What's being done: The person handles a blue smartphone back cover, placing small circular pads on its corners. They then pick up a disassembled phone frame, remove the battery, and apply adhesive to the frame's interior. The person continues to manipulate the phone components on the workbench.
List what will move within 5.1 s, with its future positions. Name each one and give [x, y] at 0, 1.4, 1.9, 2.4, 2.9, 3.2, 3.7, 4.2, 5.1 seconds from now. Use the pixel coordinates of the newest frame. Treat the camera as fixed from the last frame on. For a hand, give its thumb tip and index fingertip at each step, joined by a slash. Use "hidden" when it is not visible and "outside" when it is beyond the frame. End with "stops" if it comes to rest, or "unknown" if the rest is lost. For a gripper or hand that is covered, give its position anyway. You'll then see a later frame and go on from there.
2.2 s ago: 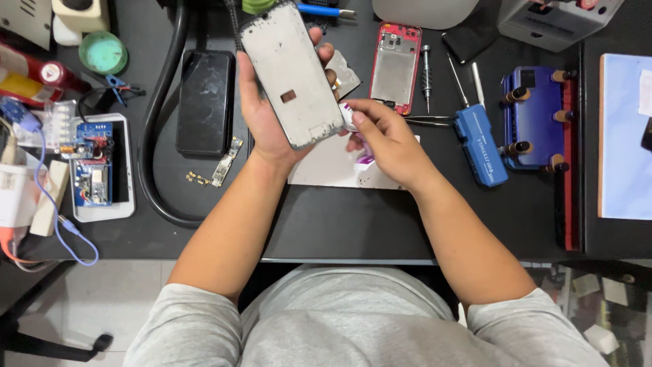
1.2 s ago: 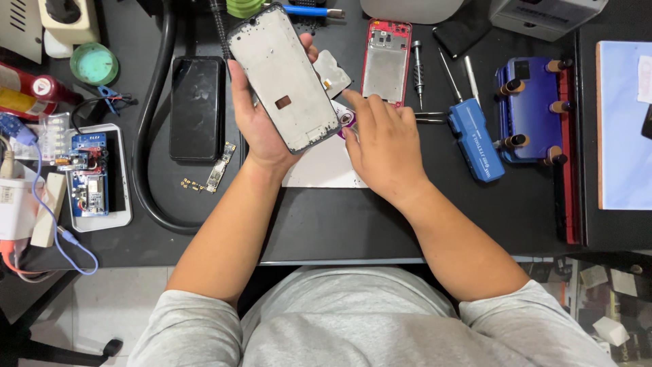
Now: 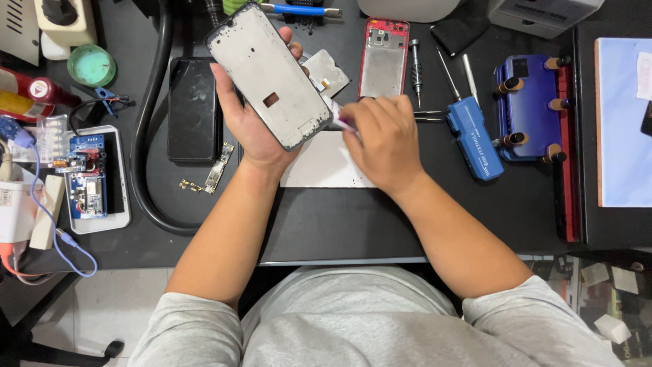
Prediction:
grey phone frame with black rim: [269, 76] [309, 94] [291, 82] [320, 106] [345, 126] [346, 127] stops
white and purple glue tube: [343, 120] [414, 77] [402, 72] [364, 98] [368, 103] [367, 106] [369, 109] [370, 113] [369, 115]
left hand: [210, 63]/[281, 33] [269, 61]/[332, 61] [245, 57]/[305, 28] [274, 66]/[336, 46] [301, 77]/[367, 70] [303, 80]/[368, 70] [305, 82]/[370, 73] [302, 85]/[373, 75] [303, 87]/[375, 78]
right hand: [344, 130]/[343, 113] [414, 71]/[453, 48] [370, 106]/[438, 49] [358, 115]/[359, 84] [363, 112]/[367, 90] [362, 114]/[369, 94] [367, 115]/[377, 96] [368, 118]/[377, 99] [368, 120]/[377, 102]

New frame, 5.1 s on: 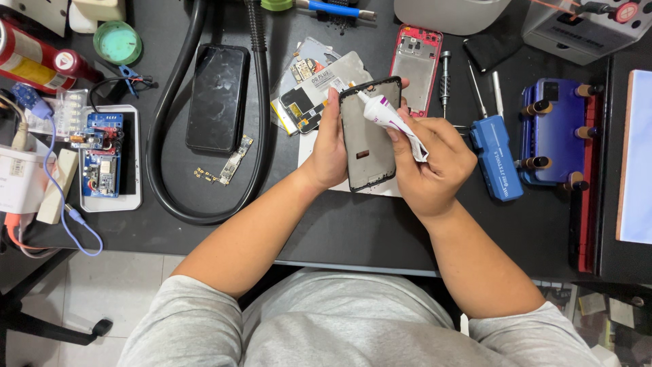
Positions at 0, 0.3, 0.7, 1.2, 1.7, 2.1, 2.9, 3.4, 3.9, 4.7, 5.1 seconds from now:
grey phone frame with black rim: [370, 134] [370, 134] [370, 135] [372, 135] [372, 136] [371, 136] [369, 132] [368, 130] [364, 128] [361, 125] [357, 120]
white and purple glue tube: [392, 121] [391, 123] [389, 124] [389, 126] [385, 128] [382, 128] [378, 135] [377, 137] [373, 141] [368, 143] [365, 145]
left hand: [328, 86]/[401, 85] [330, 86]/[400, 90] [328, 86]/[403, 86] [333, 89]/[404, 89] [335, 90]/[403, 91] [334, 90]/[402, 93] [334, 92]/[400, 88] [332, 92]/[399, 86] [326, 88]/[395, 83] [320, 85]/[392, 76] [314, 80]/[387, 68]
right hand: [390, 126]/[401, 109] [388, 126]/[399, 112] [385, 128]/[398, 113] [386, 131]/[396, 115] [383, 132]/[394, 116] [379, 134]/[390, 117] [377, 139]/[388, 123] [376, 140]/[386, 124] [374, 144]/[382, 130] [369, 146]/[376, 133] [367, 149]/[373, 136]

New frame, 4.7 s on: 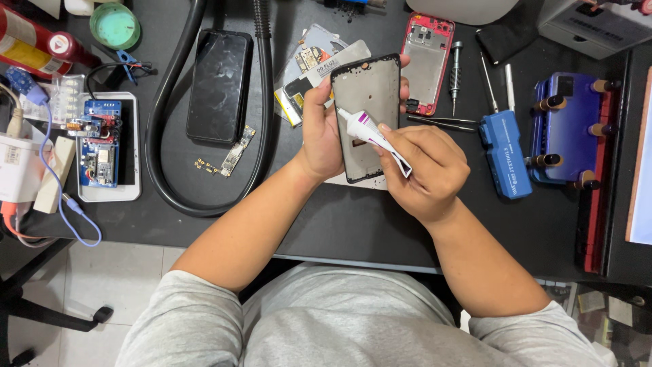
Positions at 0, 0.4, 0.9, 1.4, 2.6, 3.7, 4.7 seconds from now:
grey phone frame with black rim: [367, 117] [363, 113] [357, 106] [356, 104] [351, 100] [349, 95] [357, 102]
white and purple glue tube: [374, 137] [371, 139] [369, 141] [368, 142] [364, 146] stops
left hand: [326, 75]/[401, 67] [319, 70]/[395, 58] [309, 64]/[386, 49] [308, 62]/[384, 46] [303, 57]/[380, 41] [302, 47]/[379, 34] [322, 49]/[398, 50]
right hand: [375, 140]/[382, 127] [373, 142]/[380, 130] [369, 144]/[376, 131] [368, 145]/[375, 132] [367, 150]/[370, 135] stops

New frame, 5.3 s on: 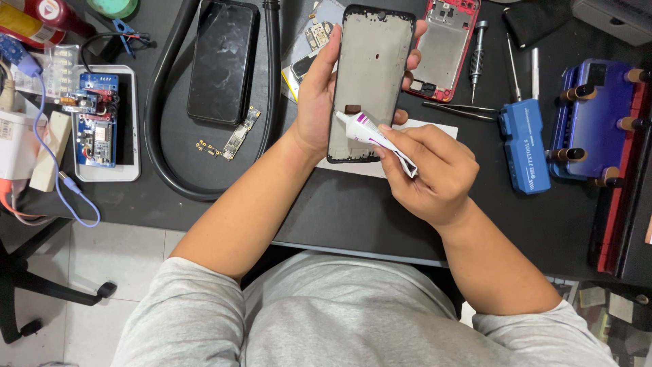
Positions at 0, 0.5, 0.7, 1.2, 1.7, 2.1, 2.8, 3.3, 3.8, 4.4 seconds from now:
white and purple glue tube: [376, 138] [371, 142] [371, 143] [369, 145] [369, 147] [368, 149] [367, 152] [366, 155] [366, 157] [368, 161]
right hand: [376, 143]/[384, 127] [376, 145]/[382, 130] [375, 146]/[381, 131] [371, 148]/[376, 133] [370, 151]/[375, 136] [366, 152]/[374, 138] [365, 156]/[371, 140] [365, 158]/[372, 145] stops

